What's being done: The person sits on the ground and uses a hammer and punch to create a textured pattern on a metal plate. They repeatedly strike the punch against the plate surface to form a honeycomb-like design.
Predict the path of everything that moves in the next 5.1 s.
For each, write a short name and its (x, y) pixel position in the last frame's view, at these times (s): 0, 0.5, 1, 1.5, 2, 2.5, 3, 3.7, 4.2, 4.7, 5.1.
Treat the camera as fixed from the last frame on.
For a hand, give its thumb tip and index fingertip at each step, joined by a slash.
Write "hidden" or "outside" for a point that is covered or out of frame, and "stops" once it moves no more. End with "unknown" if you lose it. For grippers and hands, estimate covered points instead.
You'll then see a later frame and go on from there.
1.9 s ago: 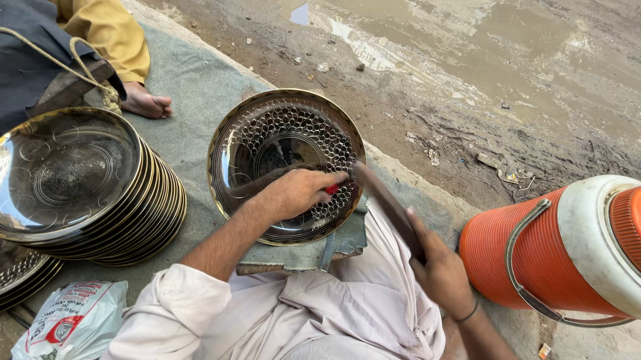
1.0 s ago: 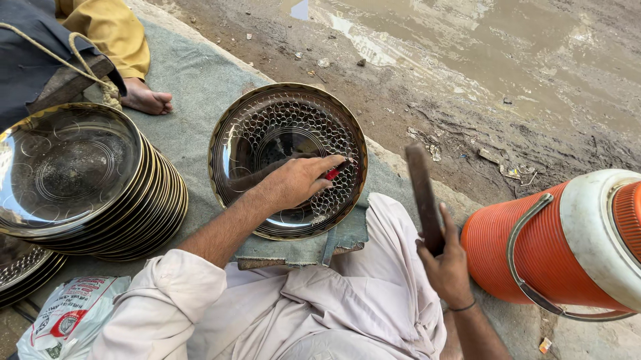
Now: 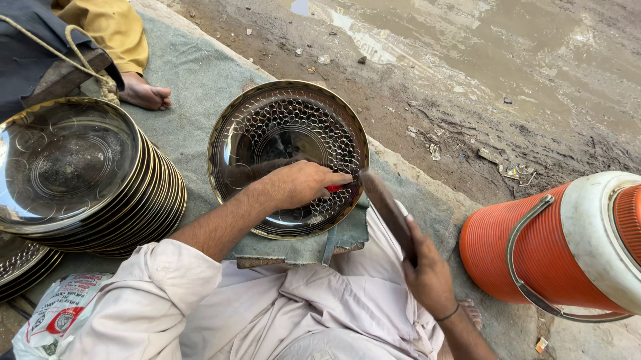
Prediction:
red-handled metal punch: (338, 186) (330, 183) (333, 188) (315, 179) (288, 185) (312, 178) (330, 190) (318, 185) (286, 192) (309, 184) (325, 186)
long dark wooden striking stick: (394, 220) (409, 211) (410, 215) (387, 174) (373, 153) (367, 150) (391, 215) (384, 183) (337, 160) (366, 143) (391, 192)
left hand: (327, 195)/(349, 179) (329, 195)/(347, 166) (327, 198)/(346, 176) (317, 189)/(317, 162) (301, 191)/(284, 177) (319, 188)/(311, 158) (328, 200)/(345, 173) (318, 195)/(319, 168) (300, 195)/(283, 183) (315, 194)/(305, 167) (323, 199)/(325, 172)
right hand: (405, 256)/(423, 216) (405, 256)/(424, 215) (404, 256)/(419, 214) (406, 213)/(397, 166) (365, 149)/(319, 133) (401, 170)/(369, 132) (407, 253)/(418, 200) (404, 207)/(390, 160) (343, 165)/(296, 144) (399, 163)/(366, 122) (412, 225)/(402, 173)

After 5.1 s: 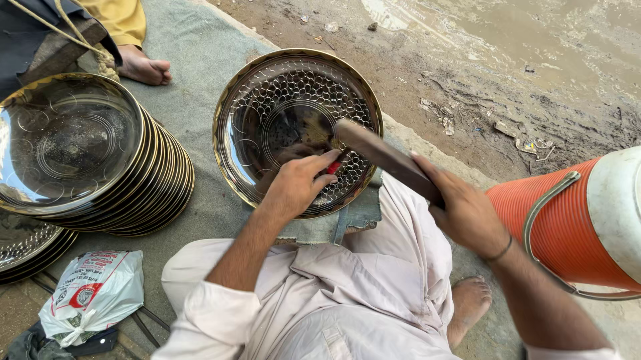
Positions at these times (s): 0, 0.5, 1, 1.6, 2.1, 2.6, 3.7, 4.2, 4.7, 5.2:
red-handled metal punch: (335, 165) (347, 180) (303, 167) (327, 163) (336, 165) (350, 183) (294, 168) (327, 165) (346, 189) (339, 184)
long dark wooden striking stick: (406, 172) (411, 206) (341, 122) (383, 133) (434, 162) (425, 208) (365, 124) (412, 137) (407, 214) (401, 208)
left hand: (334, 179)/(336, 150) (340, 192)/(355, 170) (316, 176)/(302, 157) (334, 176)/(325, 144) (341, 180)/(339, 146) (342, 195)/(361, 175) (311, 178)/(293, 161) (329, 186)/(324, 148) (337, 205)/(355, 180) (333, 201)/(348, 174)
right hand: (426, 206)/(419, 152) (420, 245)/(432, 199) (363, 145)/(325, 99) (417, 156)/(388, 103) (423, 204)/(445, 152) (424, 248)/(436, 204) (380, 133)/(332, 109) (419, 182)/(413, 135) (423, 256)/(429, 208) (415, 244)/(427, 199)

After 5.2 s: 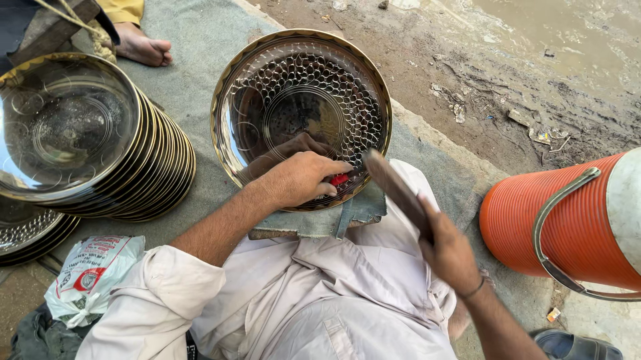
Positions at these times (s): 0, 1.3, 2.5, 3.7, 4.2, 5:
red-handled metal punch: (342, 178) (314, 148) (315, 147) (327, 168) (293, 155) (341, 168)
long dark wooden striking stick: (408, 203) (387, 145) (417, 90) (392, 191) (388, 121) (408, 205)
left hand: (336, 195)/(352, 167) (316, 170)/(313, 138) (320, 164)/(314, 131) (321, 189)/(332, 157) (308, 166)/(285, 142) (337, 184)/(353, 156)
right hand: (420, 240)/(435, 195) (377, 188)/(403, 142) (388, 131)/(411, 94) (410, 231)/(405, 188) (389, 123)/(353, 94) (420, 249)/(421, 199)

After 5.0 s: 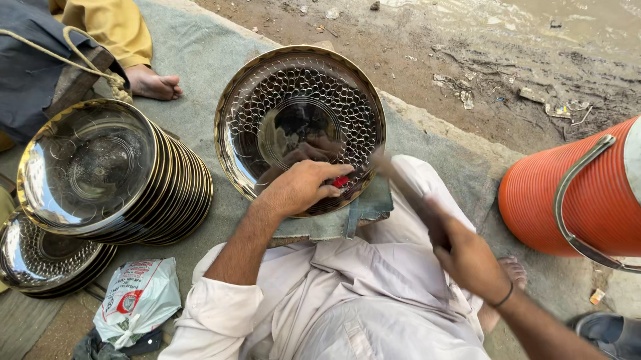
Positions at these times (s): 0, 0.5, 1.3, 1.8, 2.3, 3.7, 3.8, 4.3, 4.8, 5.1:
red-handled metal punch: (343, 179) (309, 166) (289, 179) (326, 169) (325, 170) (307, 168) (308, 169) (321, 162) (299, 168) (300, 167)
long dark wooden striking stick: (419, 205) (416, 186) (312, 118) (398, 150) (420, 210) (387, 131) (382, 127) (419, 111) (352, 100) (380, 95)
left hand: (340, 195)/(353, 166) (320, 179)/(304, 150) (306, 182)/(284, 171) (331, 187)/(322, 156) (331, 183)/(331, 153) (316, 182)/(302, 153) (317, 185)/(302, 156) (329, 178)/(317, 146) (315, 177)/(297, 161) (314, 175)/(292, 157)
right hand: (437, 248)/(430, 198) (429, 219)/(428, 171) (320, 133)/(261, 99) (414, 175)/(393, 129) (424, 250)/(435, 201) (409, 153)/(381, 101) (414, 156)/(375, 116) (431, 155)/(418, 94) (376, 124)/(327, 85) (368, 111)/(317, 84)

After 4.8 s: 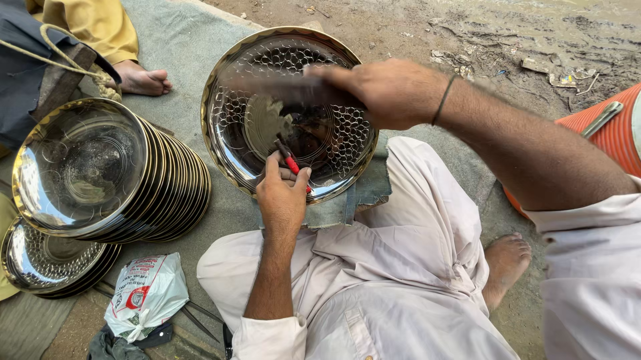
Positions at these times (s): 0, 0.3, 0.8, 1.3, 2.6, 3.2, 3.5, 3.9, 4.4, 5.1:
red-handled metal punch: (290, 162) (291, 162) (299, 158) (340, 169) (290, 169) (315, 156) (347, 171) (287, 157) (290, 165) (285, 169)
long dark wooden striking stick: (335, 88) (365, 81) (392, 97) (432, 172) (327, 79) (373, 92) (439, 165) (379, 114) (374, 139) (374, 90)
left hand: (307, 170)/(288, 155) (306, 168)/(282, 151) (313, 170)/(296, 147) (338, 186)/(345, 157) (307, 169)/(285, 163) (329, 169)/(316, 143) (346, 186)/(354, 156) (302, 164)/(289, 144) (302, 175)/(285, 150) (300, 175)/(276, 160)
right hand: (363, 112)/(308, 74) (353, 98)/(297, 74) (386, 107)/(329, 78) (435, 216)/(439, 162) (338, 82)/(264, 71) (410, 113)/(355, 77) (427, 206)/(431, 155) (374, 149)/(387, 98) (395, 156)/(361, 116) (357, 93)/(302, 91)

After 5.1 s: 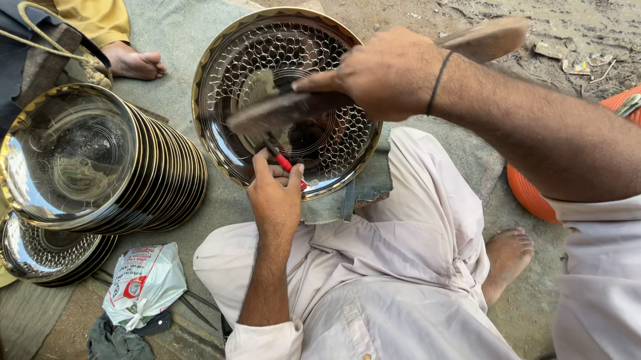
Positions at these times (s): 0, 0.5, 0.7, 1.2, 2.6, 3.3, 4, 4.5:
red-handled metal punch: (282, 161) (284, 160) (294, 157) (282, 168) (298, 157) (335, 145) (352, 159) (349, 164)
long dark wooden striking stick: (379, 78) (322, 76) (337, 77) (300, 69) (375, 59) (428, 128) (465, 189) (447, 186)
left hand: (299, 167)/(273, 151) (301, 168)/(281, 152) (308, 168)/(292, 144) (301, 166)/(281, 168) (317, 160)/(298, 152) (340, 164)/(332, 135) (350, 174)/(362, 143) (345, 178)/(358, 150)
right hand: (360, 82)/(300, 79) (342, 76)/(286, 74) (363, 84)/(307, 72) (309, 76)/(223, 55) (359, 69)/(301, 55) (458, 159)/(419, 102) (447, 231)/(481, 180) (438, 217)/(459, 169)

